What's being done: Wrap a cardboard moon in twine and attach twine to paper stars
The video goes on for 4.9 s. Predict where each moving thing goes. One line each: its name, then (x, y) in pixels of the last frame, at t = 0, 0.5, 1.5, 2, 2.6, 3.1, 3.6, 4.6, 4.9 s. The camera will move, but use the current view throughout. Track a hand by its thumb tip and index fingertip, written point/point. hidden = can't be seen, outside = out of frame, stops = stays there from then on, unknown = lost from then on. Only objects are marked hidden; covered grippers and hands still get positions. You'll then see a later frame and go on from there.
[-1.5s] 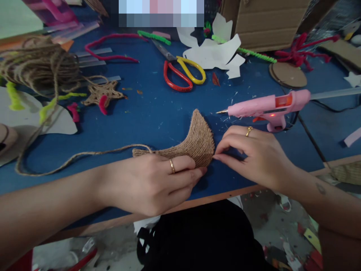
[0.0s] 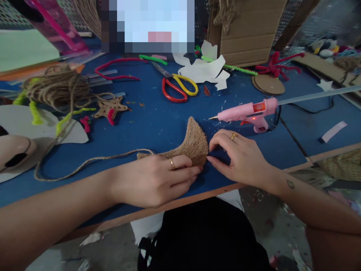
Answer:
twine-covered cardboard moon: (192, 148) (191, 148) (193, 148) (193, 148) (193, 150) (192, 151) (192, 151) (191, 154) (199, 162)
jute twine strand: (93, 159) (93, 159) (93, 159) (93, 159) (93, 159) (93, 159) (92, 160) (85, 177) (85, 175)
left hand: (184, 186)/(194, 181) (185, 187)/(192, 183) (182, 186)/(189, 188) (184, 188)/(192, 182) (181, 191)/(187, 188) (183, 193)/(186, 190) (179, 193)/(191, 200) (197, 199)/(202, 194) (200, 172)/(195, 175)
right hand: (210, 154)/(212, 150) (224, 174)/(213, 162) (221, 170)/(208, 164) (219, 176)/(204, 169) (216, 179)/(199, 171) (216, 180)/(200, 173) (217, 178)/(198, 172) (213, 170)/(204, 160) (214, 169)/(208, 160)

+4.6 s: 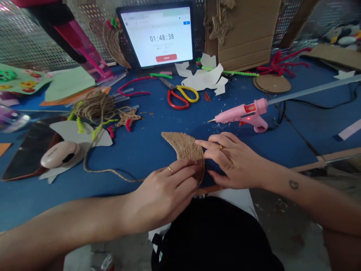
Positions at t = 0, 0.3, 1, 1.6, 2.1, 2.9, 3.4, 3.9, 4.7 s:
twine-covered cardboard moon: (190, 153) (196, 160) (192, 168) (188, 174) (190, 171) stops
pink hot glue gun: (244, 113) (244, 113) (244, 113) (244, 113) (244, 113) (274, 151) (251, 164) (253, 173) (250, 166)
left hand: (194, 191)/(199, 188) (195, 168)/(192, 170) (189, 143)/(192, 140) (194, 154)/(198, 148) (195, 151)/(193, 153) stops
right hand: (211, 167)/(201, 158) (211, 167)/(204, 157) (226, 169)/(223, 168) (206, 180)/(195, 165) (264, 138)/(276, 141) (257, 159)/(254, 154) (245, 163)/(246, 161) (248, 169)/(247, 168) (246, 164)/(250, 165)

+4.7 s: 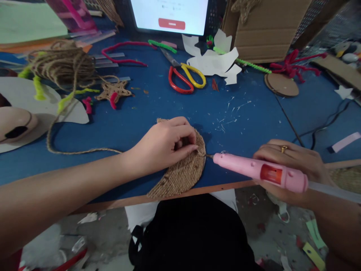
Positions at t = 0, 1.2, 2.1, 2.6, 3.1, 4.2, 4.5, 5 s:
twine-covered cardboard moon: (189, 167) (189, 167) (189, 167) (189, 167) (190, 167) (192, 151) (191, 152) (189, 151)
pink hot glue gun: (261, 171) (264, 179) (264, 176) (278, 165) (311, 140) (262, 110) stops
jute twine strand: (86, 151) (86, 151) (87, 151) (87, 151) (86, 150) (103, 146) stops
left hand: (197, 146)/(192, 147) (196, 144)/(192, 146) (196, 145)/(192, 146) (196, 145)/(192, 146) (196, 146)/(193, 146) (194, 193)/(210, 202) (198, 199)/(205, 199) (199, 202)/(205, 195)
right hand: (254, 167)/(258, 169) (258, 171)/(267, 178) (256, 172)/(262, 175) (258, 166)/(264, 166) (272, 150)/(273, 152) (273, 133)/(277, 125) (229, 160)/(217, 161) (205, 156)/(201, 153)

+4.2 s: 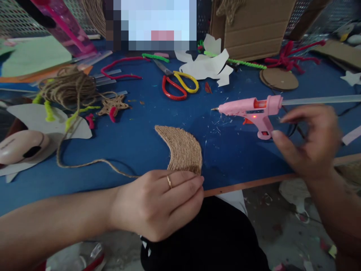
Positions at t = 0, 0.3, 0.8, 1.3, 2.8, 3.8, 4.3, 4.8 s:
twine-covered cardboard moon: (186, 157) (186, 157) (183, 157) (184, 158) (180, 162) (185, 163) stops
jute twine strand: (99, 160) (101, 160) (101, 159) (102, 159) (98, 148) (92, 151) (88, 155) (83, 158)
left hand: (189, 199)/(205, 207) (194, 205)/(202, 204) (195, 207)/(201, 199) (195, 208)/(202, 201) (175, 198)/(182, 191) (174, 184)/(173, 186) (174, 186)/(177, 187) (175, 187)/(178, 190)
right hand: (268, 132)/(271, 123) (223, 163)/(211, 165) (199, 160)/(196, 158) (197, 164)/(193, 155) (194, 175)/(182, 152) (190, 176)/(180, 150) (186, 178)/(179, 146) (184, 179)/(179, 145)

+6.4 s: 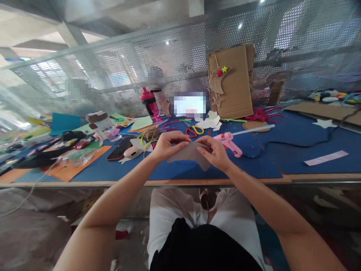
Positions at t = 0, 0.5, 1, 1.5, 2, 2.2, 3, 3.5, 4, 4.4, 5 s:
twine-covered cardboard moon: (191, 152) (192, 156) (171, 163) (158, 153) (149, 147) (146, 149) (141, 143) (146, 142) (149, 142) stops
red and yellow scissors: (193, 130) (193, 130) (193, 130) (193, 130) (189, 130) (186, 128) (176, 150) (173, 153) stops
jute twine strand: (173, 157) (178, 156) (172, 146) (165, 136) stops
left hand: (190, 143)/(190, 143) (173, 148)/(175, 155) (171, 162)/(173, 156) (159, 151)/(161, 148) (150, 147)/(153, 145) (146, 148)/(151, 146) (142, 139)/(142, 137) (147, 138)/(147, 136) (150, 138)/(150, 136) stops
right hand: (197, 149)/(195, 143) (196, 149)/(199, 148) (183, 155)/(181, 157) (183, 139)/(184, 141) (190, 134)/(192, 129) (186, 132)/(189, 129) (167, 143)/(169, 157) stops

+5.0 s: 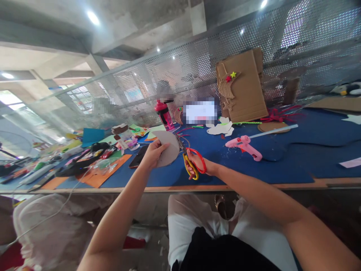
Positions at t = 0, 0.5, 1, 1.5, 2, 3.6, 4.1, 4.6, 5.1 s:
twine-covered cardboard moon: (170, 148) (171, 149) (171, 149) (169, 149) (170, 149) (169, 149) (171, 149) (158, 145) (147, 142)
red and yellow scissors: (191, 159) (192, 158) (192, 159) (191, 159) (192, 159) (192, 160) (195, 151) (194, 145) (194, 136)
right hand: (186, 148)/(186, 165) (187, 146)/(187, 163) (186, 146)/(187, 164) (186, 149)/(187, 165) (186, 148)/(189, 165) (182, 153)/(190, 165) (188, 143)/(192, 155) (193, 149)/(199, 148) (196, 139)/(199, 135)

